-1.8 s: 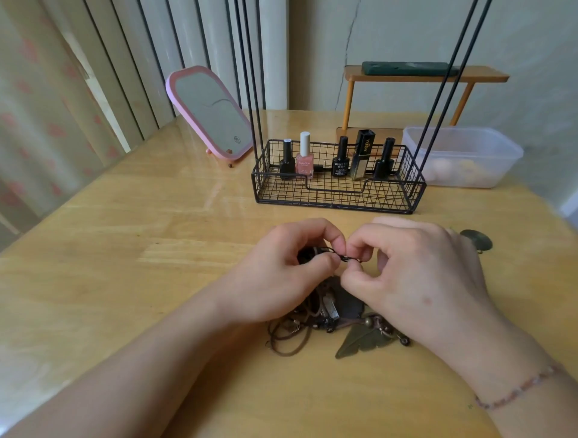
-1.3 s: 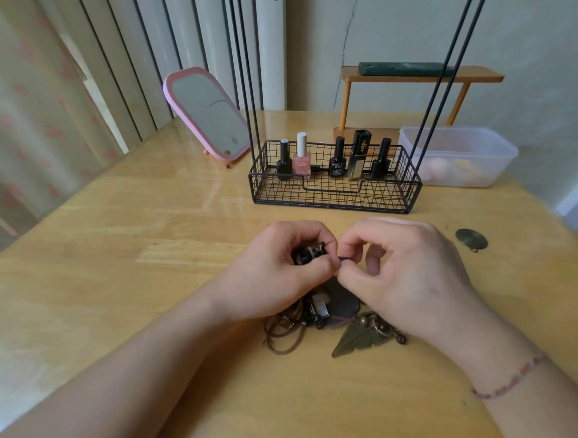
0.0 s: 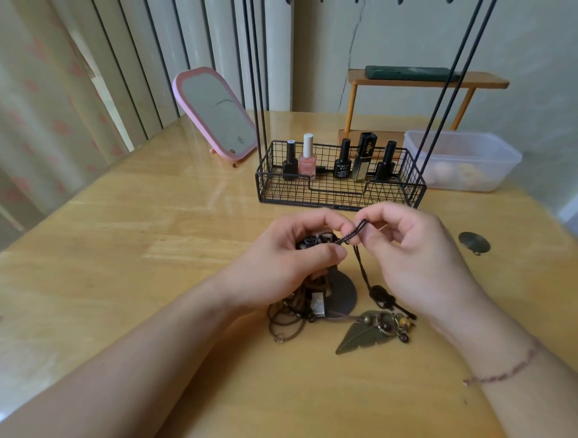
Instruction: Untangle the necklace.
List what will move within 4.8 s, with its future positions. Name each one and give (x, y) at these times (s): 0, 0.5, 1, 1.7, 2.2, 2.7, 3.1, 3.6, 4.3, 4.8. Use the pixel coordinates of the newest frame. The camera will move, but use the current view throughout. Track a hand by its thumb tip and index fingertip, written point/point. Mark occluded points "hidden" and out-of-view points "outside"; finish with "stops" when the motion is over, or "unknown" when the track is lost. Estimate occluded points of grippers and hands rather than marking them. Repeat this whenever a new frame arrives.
tangled bunch of cord necklaces with pendants: (318, 289) (320, 293) (319, 289) (318, 294) (322, 296) (325, 300) (322, 301) (318, 293) (316, 286) (317, 264)
left hand: (345, 249)/(354, 249) (326, 246)/(318, 272) (323, 247)/(332, 245) (338, 248)/(338, 254) (330, 264)/(336, 260) (348, 266)/(346, 258) (336, 263)/(351, 262) (326, 243)/(323, 254) (327, 236)/(320, 196) (334, 241)/(323, 169)
right hand: (357, 223)/(349, 230) (369, 210)/(361, 213) (338, 240)/(341, 241) (349, 236)/(344, 240) (361, 228)/(358, 240) (365, 222)/(363, 240) (361, 222)/(358, 239) (350, 229)/(344, 241) (355, 219)/(350, 226) (392, 210)/(391, 220)

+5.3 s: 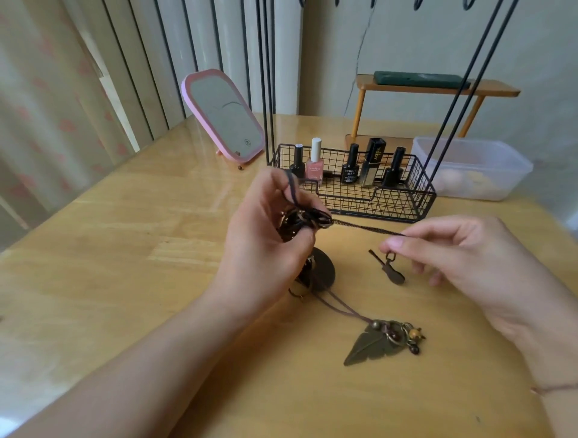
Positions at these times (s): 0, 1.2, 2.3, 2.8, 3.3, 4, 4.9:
tangled bunch of cord necklaces with pendants: (312, 253) (316, 241) (344, 273) (336, 266) (334, 270) (336, 274) (327, 276)
left hand: (308, 230)/(300, 210) (294, 222)/(303, 235) (356, 246)/(352, 218) (347, 237)/(328, 219) (353, 243)/(335, 213) (347, 239)/(336, 215) (336, 238)/(337, 243)
right hand: (384, 243)/(379, 239) (327, 250)/(327, 221) (372, 227)/(354, 243) (367, 231)/(357, 239) (365, 233)/(356, 237) (361, 233)/(354, 231) (347, 255)/(351, 234)

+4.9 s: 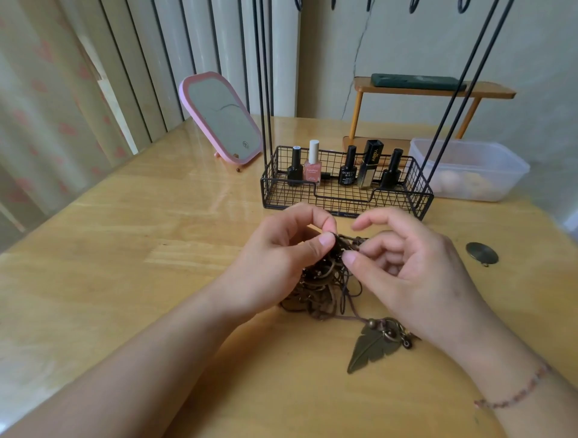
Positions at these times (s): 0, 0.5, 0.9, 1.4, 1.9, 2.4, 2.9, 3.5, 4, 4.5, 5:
tangled bunch of cord necklaces with pendants: (325, 278) (318, 282) (325, 284) (335, 293) (341, 279) (338, 275) (348, 282) (344, 282) (344, 284) (338, 291) (336, 290)
left hand: (334, 241)/(334, 246) (330, 237)/(336, 242) (338, 236)/(343, 244) (347, 248)/(349, 259) (336, 266)/(356, 224) (334, 257)/(351, 252) (356, 253)/(353, 241) (346, 268)/(339, 261) (347, 283)/(344, 272) (349, 265)/(342, 266) (328, 251)/(341, 255)
right hand: (345, 257)/(349, 236) (334, 260)/(335, 250) (341, 253)/(341, 252) (362, 228)/(349, 281) (471, 228)/(430, 191) (374, 255)/(354, 205) (354, 256)/(369, 232) (361, 251)/(372, 231) (354, 252)/(376, 231) (358, 250)/(376, 234) (360, 262)/(350, 267)

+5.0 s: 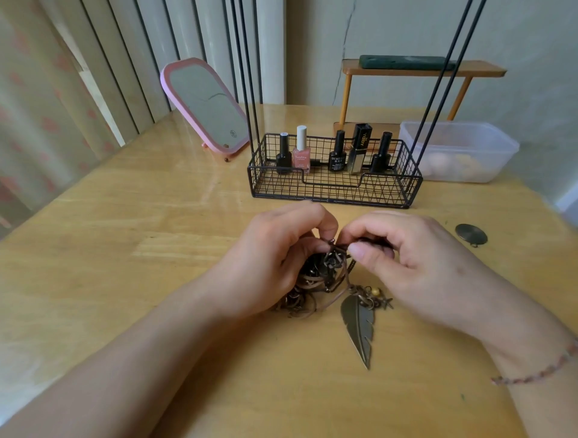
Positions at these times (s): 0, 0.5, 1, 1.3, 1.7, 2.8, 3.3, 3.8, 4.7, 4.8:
tangled bunch of cord necklaces with pendants: (323, 275) (325, 280) (326, 272) (323, 275) (319, 284) (317, 296) (314, 282) (312, 290) (322, 281) (325, 283)
left hand: (315, 236)/(327, 240) (328, 248)/(346, 236) (341, 277)/(344, 248) (340, 281)/(337, 256) (335, 270)/(336, 251) (337, 292)/(330, 274) (320, 256)/(333, 243) (323, 280)/(334, 245) (327, 258)/(328, 245) (333, 268)/(335, 252)
right hand: (347, 246)/(336, 251) (343, 263)/(338, 275) (342, 256)/(360, 277) (347, 247)/(345, 255) (352, 233)/(347, 241) (331, 259)/(323, 264) (343, 255)/(340, 250) (343, 266)/(331, 271) (350, 234)/(348, 241) (348, 234)/(342, 238)

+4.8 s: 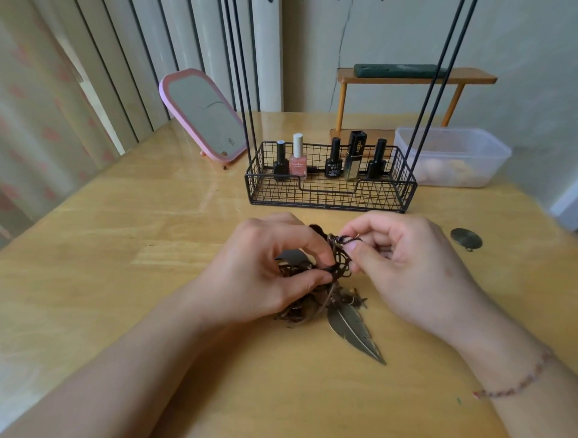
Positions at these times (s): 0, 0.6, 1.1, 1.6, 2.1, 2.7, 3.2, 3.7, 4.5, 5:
tangled bunch of cord necklaces with pendants: (321, 289) (306, 281) (302, 283) (303, 290) (302, 288) (313, 291) (309, 282) (302, 281) (311, 293) (307, 291)
left hand: (329, 273)/(330, 258) (317, 237)/(317, 234) (317, 243)/(314, 237) (304, 204)/(329, 230) (315, 250)/(318, 225) (332, 251)/(317, 247) (306, 238)/(314, 236) (307, 230)/(305, 234) (319, 224)/(317, 234) (235, 166)/(246, 172)
right hand: (343, 240)/(337, 244) (335, 242)/(334, 244) (337, 244)/(341, 249) (335, 246)/(329, 250) (334, 250)/(331, 260) (339, 237)/(342, 251) (336, 242)/(337, 252) (341, 234)/(340, 242) (329, 236)/(328, 252) (362, 205)/(358, 239)

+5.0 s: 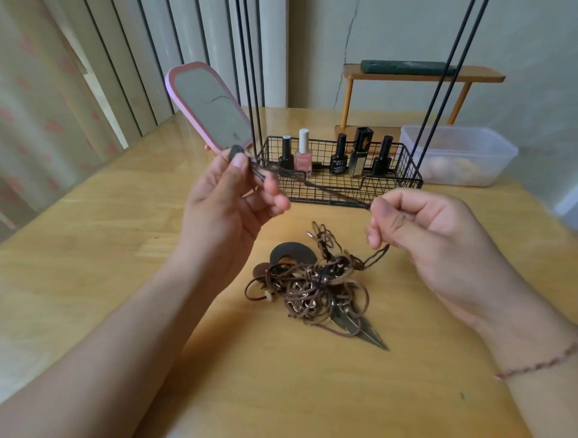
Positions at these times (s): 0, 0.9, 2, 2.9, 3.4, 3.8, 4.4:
tangled bunch of cord necklaces with pendants: (314, 284) (338, 284) (332, 268) (296, 252) (274, 222) (301, 237) (300, 236)
left hand: (243, 159)/(255, 165) (275, 218)/(264, 208) (318, 236)/(333, 215) (262, 212)/(293, 182) (269, 195)/(261, 166) (302, 220)/(301, 184) (298, 220)/(296, 186)
right hand: (372, 199)/(366, 234) (368, 213)/(365, 209) (396, 198)/(406, 186) (465, 170)/(493, 130) (348, 236)/(371, 253) (322, 241)/(321, 238) (334, 236)/(332, 250)

